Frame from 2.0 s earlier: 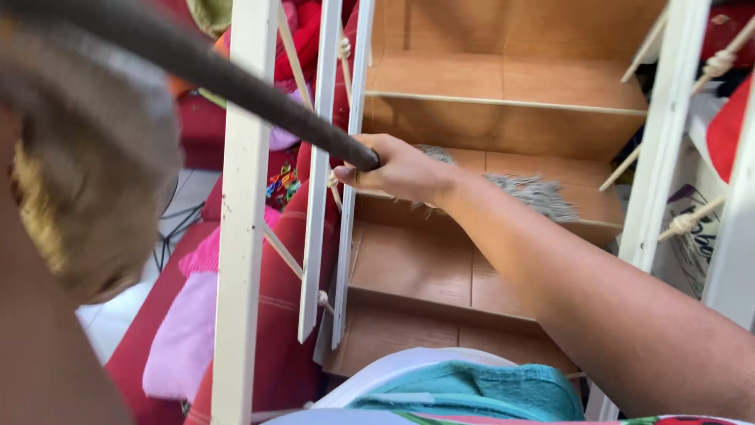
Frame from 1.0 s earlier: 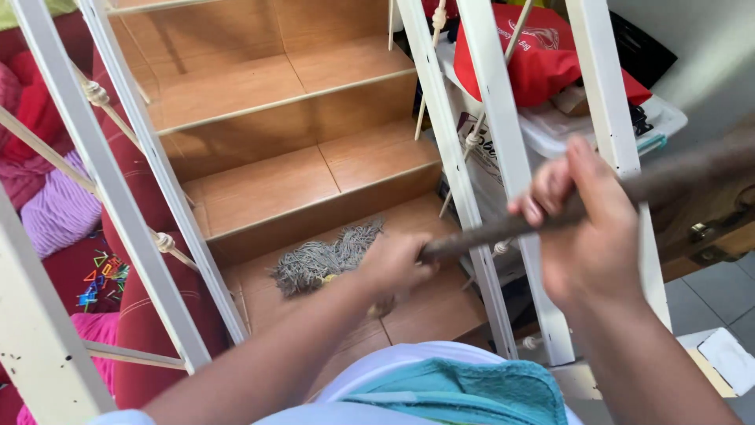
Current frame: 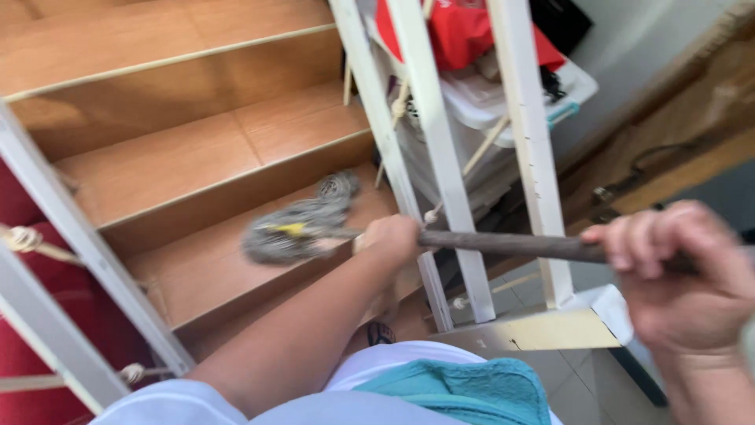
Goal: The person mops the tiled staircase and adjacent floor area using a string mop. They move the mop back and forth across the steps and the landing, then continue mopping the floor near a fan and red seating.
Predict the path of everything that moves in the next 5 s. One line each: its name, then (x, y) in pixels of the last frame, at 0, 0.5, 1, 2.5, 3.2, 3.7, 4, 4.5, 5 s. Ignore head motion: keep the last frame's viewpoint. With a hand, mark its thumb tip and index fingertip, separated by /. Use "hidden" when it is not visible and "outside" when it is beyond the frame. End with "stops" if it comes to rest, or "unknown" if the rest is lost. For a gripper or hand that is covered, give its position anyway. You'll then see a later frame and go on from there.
string mop with wooden handle: (434, 238) (337, 243) (497, 200) (357, 321) (355, 340) (364, 342) (395, 359) (469, 407) (533, 420)
dirty beige rag: (386, 301) (232, 291) (442, 247) (285, 332) (284, 345) (295, 358) (328, 375) (394, 409) (488, 416)
left hand: (417, 257)/(412, 250) (313, 250)/(314, 252) (458, 219)/(460, 218) (345, 331)/(340, 332) (342, 346)/(343, 352) (353, 347)/(353, 348) (378, 356)/(378, 356) (451, 392)/(446, 393) (499, 388)/(497, 389)
right hand: (675, 222)/(666, 259) (489, 232)/(481, 253) (674, 202)/(664, 238) (561, 311)/(554, 325) (567, 355)/(558, 372) (569, 356)/(563, 372) (584, 383)/(579, 393) outside outside

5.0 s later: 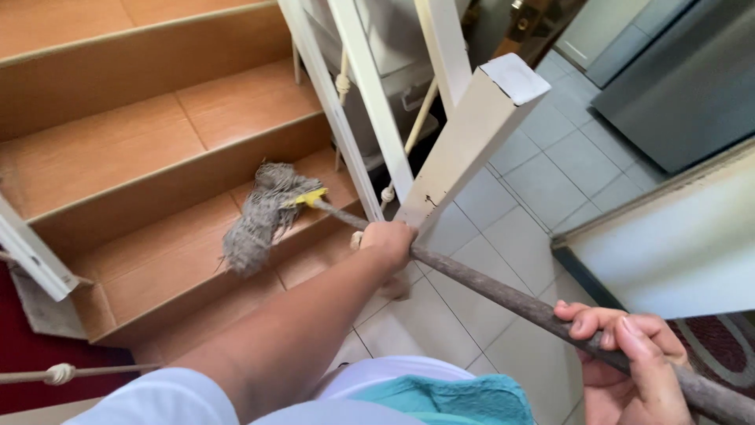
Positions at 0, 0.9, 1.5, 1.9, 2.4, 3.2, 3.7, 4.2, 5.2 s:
string mop with wooden handle: (427, 257) (291, 244) (363, 241) (267, 277) (361, 255) (304, 344) (395, 327) (429, 318) (478, 321)
dirty beige rag: (393, 283) (236, 270) (301, 255) (311, 280) (322, 311) (350, 335) (370, 352) (401, 331) (440, 331)
left hand: (406, 251)/(405, 254) (287, 247)/(290, 247) (364, 248)/(365, 253) (267, 296)/(272, 296) (350, 253)/(357, 254) (289, 345)/(289, 342) (379, 319)/(385, 321) (418, 318)/(414, 318) (457, 324)/(448, 322)
right hand: (626, 328)/(613, 345) (429, 245)/(417, 256) (547, 268)/(536, 291) (428, 239)/(423, 259) (507, 304)/(494, 319) (467, 337)/(468, 358) (655, 350)/(626, 356) (730, 363)/(728, 390) (753, 392)/(752, 423)

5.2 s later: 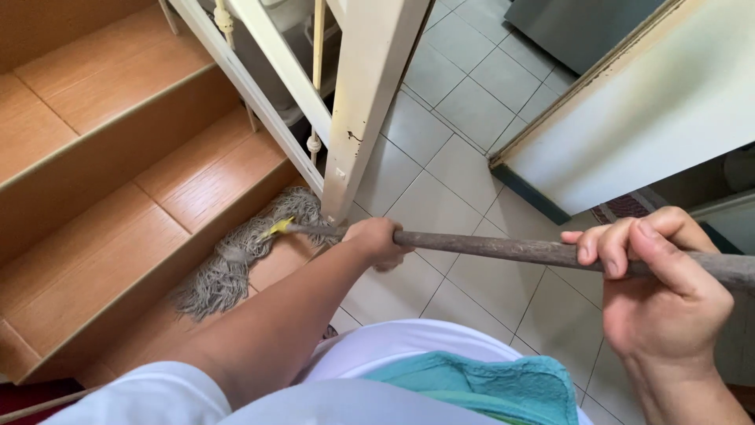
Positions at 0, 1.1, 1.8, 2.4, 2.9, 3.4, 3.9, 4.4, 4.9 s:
string mop with wooden handle: (413, 238) (371, 217) (268, 276) (491, 190) (476, 271) outside outside outside outside
dirty beige rag: (387, 262) (332, 279) (265, 357) (437, 240) (455, 307) (480, 396) outside outside outside
left hand: (402, 251)/(393, 252) (370, 233)/(366, 232) (281, 292)/(286, 301) (449, 208)/(443, 217) (432, 274)/(429, 279) (437, 351)/(433, 362) outside outside outside
right hand: (644, 225)/(644, 251) (582, 153)/(589, 189) (397, 118)/(410, 139) (722, 101)/(726, 124) (665, 155)/(678, 168) outside unknown

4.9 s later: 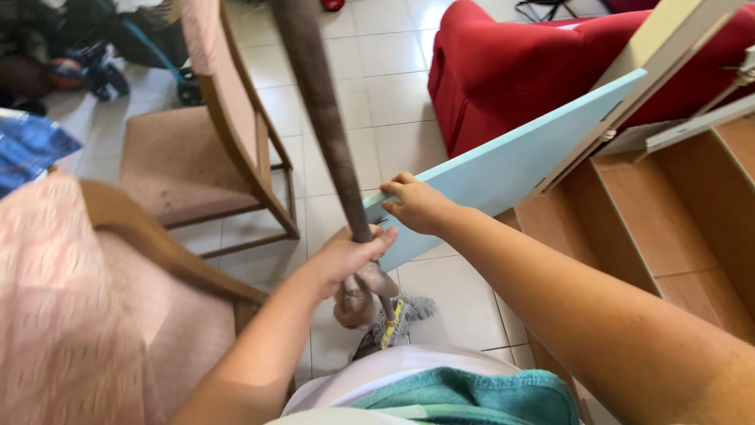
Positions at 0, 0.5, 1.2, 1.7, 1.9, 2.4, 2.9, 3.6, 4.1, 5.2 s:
string mop with wooden handle: (360, 227) (370, 268) (638, 210) (741, 160) outside outside outside outside outside (649, 157)
dirty beige rag: (361, 297) (378, 350) (563, 295) (637, 238) (664, 199) (678, 231) (690, 266) (696, 263) (696, 269) (642, 223)
light blue gate panel: (507, 171) (530, 182) (578, 266) (625, 278) (651, 272) (634, 256) (626, 267) (619, 257) (605, 265) (639, 164)
left hand: (397, 232)/(384, 255) (410, 260)/(393, 301) (679, 239)/(625, 257) outside/(719, 199) outside/(753, 178) outside outside outside outside (678, 156)/(663, 167)
right hand: (387, 204)/(381, 191) (435, 270)/(445, 256) (647, 371)/(667, 332) outside outside outside outside outside outside (724, 196)/(728, 158)

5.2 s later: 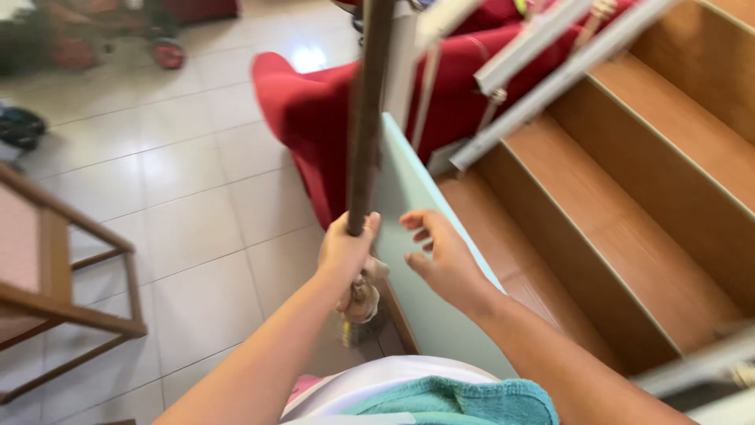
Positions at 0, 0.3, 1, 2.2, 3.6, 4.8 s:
string mop with wooden handle: (355, 224) (247, 216) (64, 182) (46, 9) outside outside
dirty beige rag: (361, 295) (282, 287) (59, 246) (54, 29) outside outside
left hand: (376, 220)/(374, 229) (271, 200)/(278, 227) (43, 145)/(56, 181) outside outside outside
right hand: (409, 258)/(404, 220) (303, 239)/(282, 207) (145, 217)/(137, 215) (103, 41)/(102, 41) outside outside

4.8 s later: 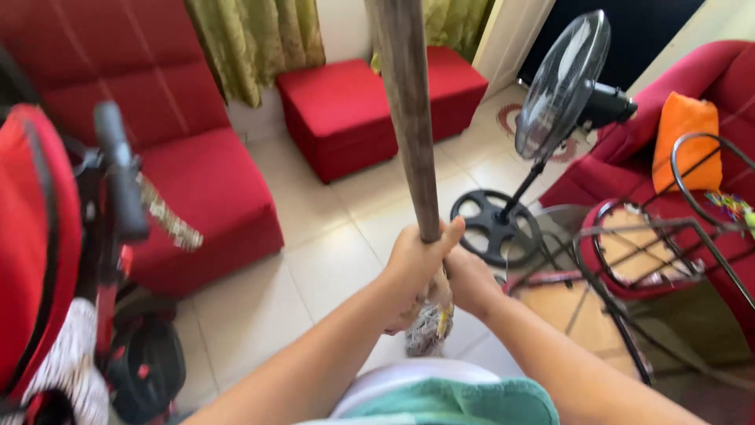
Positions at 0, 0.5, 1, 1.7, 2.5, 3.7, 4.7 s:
string mop with wooden handle: (429, 230) (437, 98) (450, 24) outside outside (519, 48) (532, 22)
dirty beige rag: (422, 301) (412, 144) (420, 55) (485, 1) outside (487, 58) outside
left hand: (465, 224)/(455, 249) (460, 76)/(448, 96) outside/(453, 14) outside outside (516, 49)/(518, 53) (543, 17)/(534, 31)
right hand: (437, 272)/(436, 264) (432, 142)/(433, 137) (445, 75)/(447, 70) (499, 23)/(499, 17) (514, 23)/(516, 16) (507, 40)/(520, 45) outside

